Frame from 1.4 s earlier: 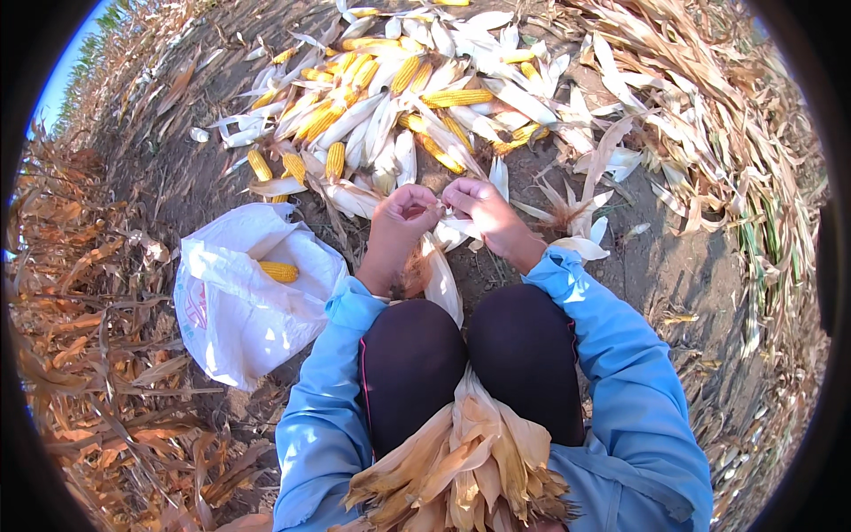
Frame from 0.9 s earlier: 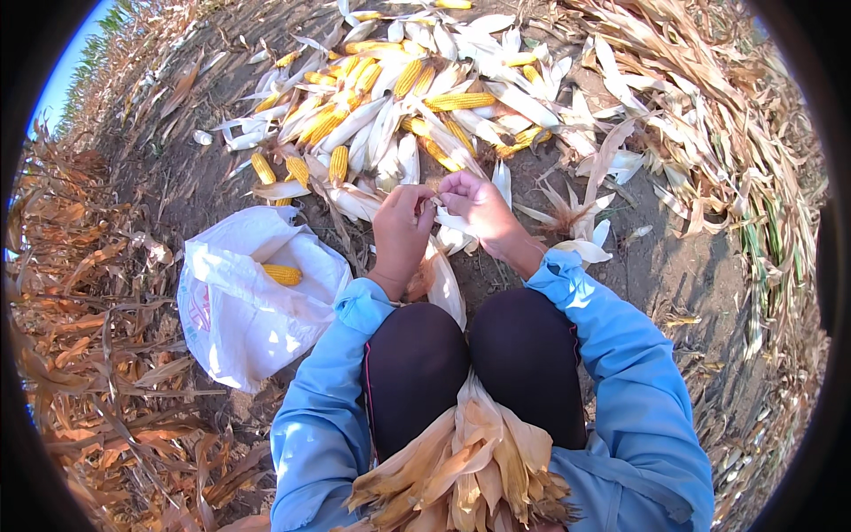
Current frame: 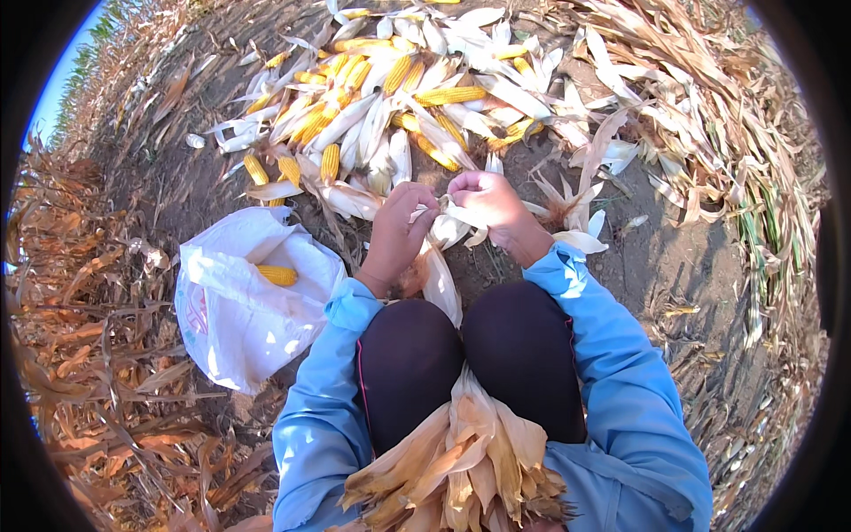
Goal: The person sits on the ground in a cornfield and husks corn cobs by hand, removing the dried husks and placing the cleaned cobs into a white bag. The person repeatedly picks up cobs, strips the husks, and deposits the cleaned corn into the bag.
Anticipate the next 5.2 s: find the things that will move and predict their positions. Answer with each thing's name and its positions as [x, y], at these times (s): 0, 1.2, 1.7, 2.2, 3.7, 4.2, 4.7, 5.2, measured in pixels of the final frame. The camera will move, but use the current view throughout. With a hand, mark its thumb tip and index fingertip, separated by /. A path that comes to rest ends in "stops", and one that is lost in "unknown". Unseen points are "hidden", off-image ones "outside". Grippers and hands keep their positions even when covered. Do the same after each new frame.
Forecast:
knotted corn husk strip: [444, 205] [460, 215] [460, 211] [457, 210] [436, 226] [429, 226] [435, 346] outside
left hand: [436, 213]/[432, 202] [459, 223]/[457, 225] [449, 228]/[450, 238] [442, 235]/[453, 220] [418, 231]/[416, 229] [378, 232]/[385, 220] [287, 355]/[334, 335] outside
right hand: [450, 198]/[448, 197] [452, 186]/[459, 186] [464, 182]/[472, 180] [460, 194]/[467, 191] [454, 222]/[452, 219] [471, 228]/[474, 240] [495, 335]/[461, 304] outside

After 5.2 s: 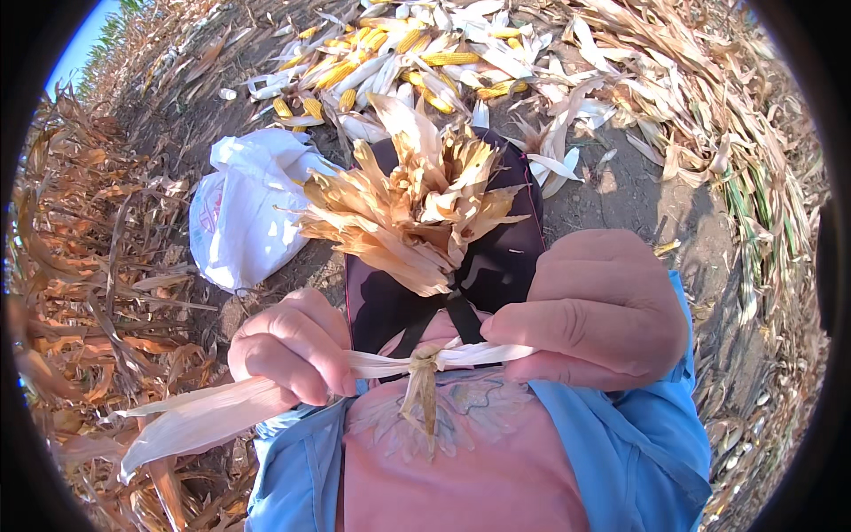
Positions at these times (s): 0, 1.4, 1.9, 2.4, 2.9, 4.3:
bundle of dried corn husks: [415, 206] [425, 187] [467, 302] [466, 300] [457, 296] [452, 304]
knotted corn husk strip: [425, 359] hidden [429, 249] [438, 240] [443, 249] [451, 248]
left hand: [294, 396]/[319, 387] [389, 236]/[392, 217] [433, 255]/[444, 256] [440, 237]/[450, 240] [444, 240]/[456, 237] [442, 267]/[441, 252]
right hand: [513, 354]/[495, 302] [443, 171]/[426, 147] [454, 238]/[455, 237] [464, 259]/[460, 249] [427, 242]/[413, 240] [446, 243]/[434, 242]

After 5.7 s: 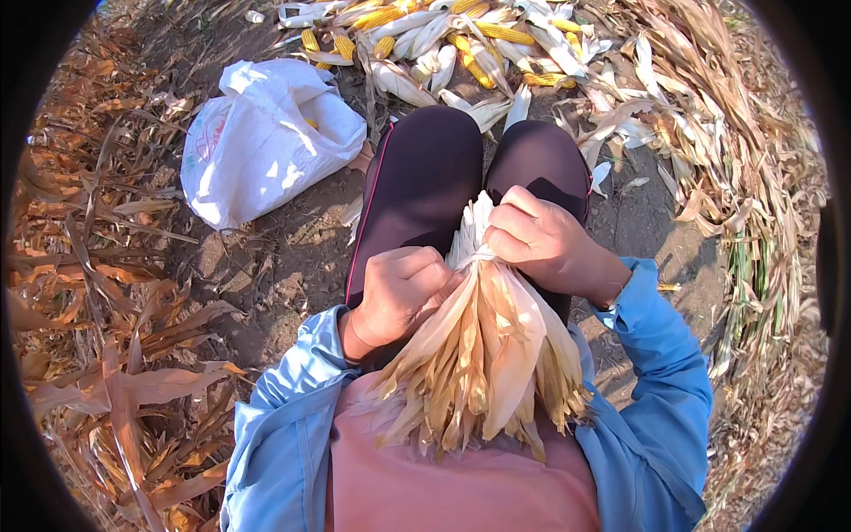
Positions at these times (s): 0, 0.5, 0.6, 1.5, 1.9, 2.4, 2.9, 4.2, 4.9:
bundle of dried corn husks: [481, 326] [482, 328] [484, 328] [500, 327] [496, 333] [487, 338] [475, 343] [476, 337] [474, 336]
left hand: [459, 288]/[449, 281] [447, 302]/[436, 301] [446, 287]/[440, 293] [469, 243]/[481, 237] [480, 253]/[496, 251] [454, 249]/[473, 246] [460, 264]/[458, 257] [456, 255]/[450, 246] [451, 262]/[445, 259]
right hand: [504, 256]/[503, 246] [517, 266]/[511, 253] [515, 262]/[510, 248] [475, 244]/[477, 236] [462, 239]/[467, 234] [484, 258]/[484, 256] [472, 284]/[472, 250] [476, 251]/[468, 248] [474, 251]/[467, 247]

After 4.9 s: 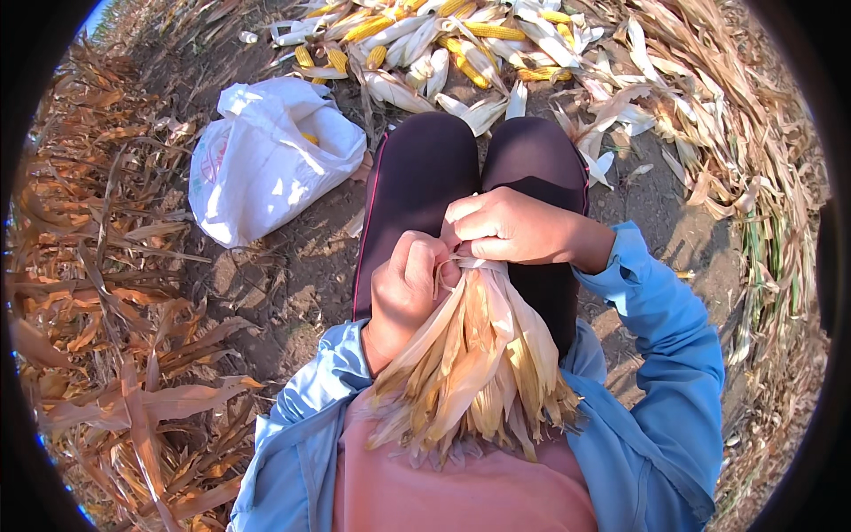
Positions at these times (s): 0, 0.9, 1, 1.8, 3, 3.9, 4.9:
bundle of dried corn husks: [476, 339] [480, 341] [481, 342] [482, 346] [476, 338] [401, 189] [450, 193]
knotted corn husk strip: [476, 263] [476, 268] [477, 269] [479, 278] [483, 270] [430, 230] [443, 236]
left hand: [449, 267]/[442, 264] [460, 283]/[448, 280] [459, 285]/[447, 282] [459, 317]/[448, 312] [447, 305]/[455, 261] [441, 259]/[422, 183] [461, 272]/[438, 193]
right hand: [471, 254]/[464, 251] [482, 252]/[484, 247] [483, 254]/[485, 249] [481, 272]/[490, 264] [484, 249]/[470, 245] [420, 244]/[443, 166] [423, 142]/[443, 76]

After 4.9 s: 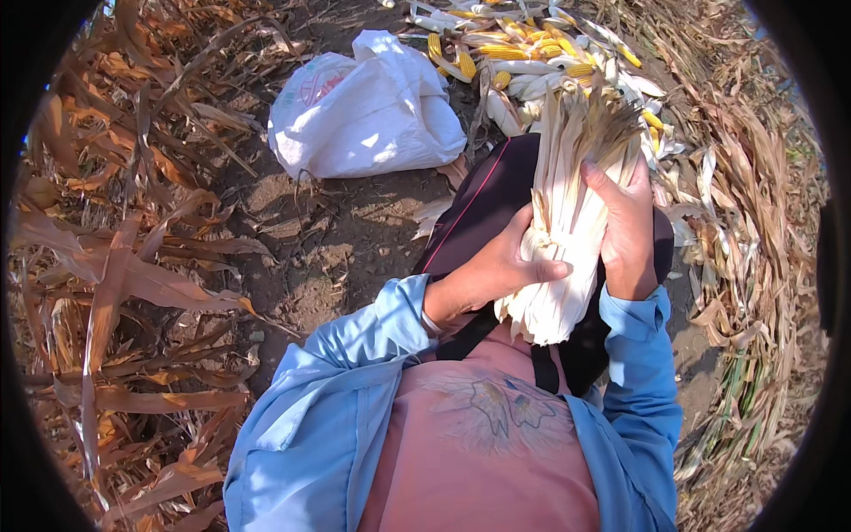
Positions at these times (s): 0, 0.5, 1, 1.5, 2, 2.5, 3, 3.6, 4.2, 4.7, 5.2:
bundle of dried corn husks: [572, 213] [490, 152] [272, 231] [276, 241] [276, 241] hidden hidden hidden hidden hidden hidden
knotted corn husk strip: [556, 242] [488, 190] [266, 236] hidden hidden hidden hidden hidden hidden hidden hidden
long white corn husk: hidden hidden hidden hidden hidden [520, 200] [518, 214] [544, 209] hidden hidden hidden
pinkish husk with brown silk: hidden hidden hidden hidden hidden [500, 275] [500, 275] [500, 275] [500, 275] [494, 288] [526, 225]
left hand: [567, 273]/[555, 210] [492, 243]/[488, 193] [286, 242]/[285, 233] [306, 267]/[307, 269] [334, 265]/[336, 264] [276, 120]/[280, 108] [428, 62]/[439, 57] [477, 65]/[475, 69] [452, 59]/[466, 60] [429, 58]/[445, 58] [423, 59]/[437, 57]
right hand: [584, 166]/[604, 129] [515, 94]/[543, 55] [584, 134]/[582, 108] [580, 164]/[575, 141] [580, 178]/[572, 165] [565, 171]/[562, 173] [524, 202]/[540, 185] [552, 189]/[546, 172] [589, 208]/[590, 201] [511, 302]/[508, 285] [569, 235]/[564, 229]

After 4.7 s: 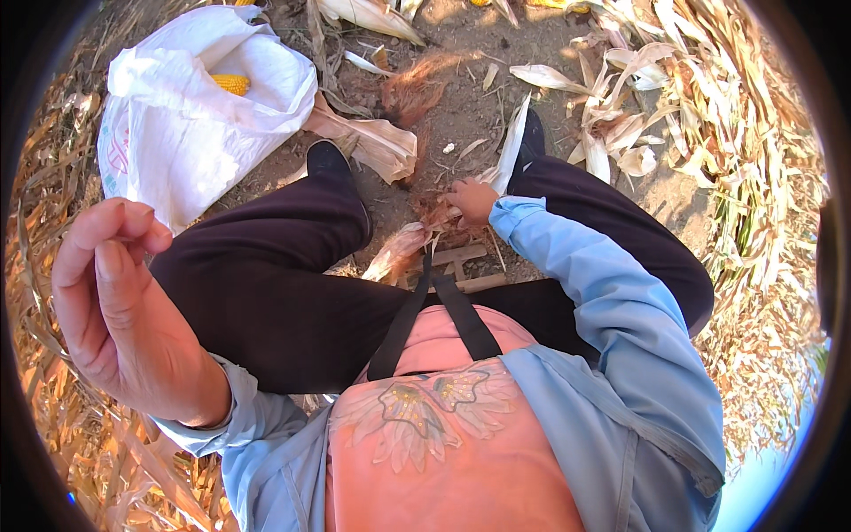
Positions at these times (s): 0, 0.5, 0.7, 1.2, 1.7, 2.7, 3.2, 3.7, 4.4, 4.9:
white woven bag: [202, 109] [202, 109] [202, 109] [202, 109] [202, 109] [206, 104] [204, 115] [204, 115] [200, 91] [186, 104]
pinkish husk with brown silk: [436, 223] [446, 141] [550, 51] hidden hidden hidden hidden hidden hidden hidden
small wooden stool: [461, 266] [461, 266] [461, 266] [461, 266] [461, 266] [407, 271] [450, 232] [366, 217] [377, 181] [377, 181]
left hand: [97, 258]/[109, 207] [97, 264]/[104, 211] [97, 258]/[105, 209] [123, 252]/[127, 220] [97, 197]/[113, 179] [160, 72]/[164, 75] [146, 102]/[150, 99] [147, 113]/[146, 111] [134, 65]/[146, 80] [78, 148]/[83, 130]
right hand: [463, 223]/[452, 202] [507, 125]/[499, 116] [594, 88]/[598, 82] [486, 80]/[489, 70] [402, 138]/[404, 131] [416, 298]/[417, 299] [410, 314]/[407, 316] [379, 281]/[380, 283] [381, 193]/[384, 189] [298, 88]/[303, 81]

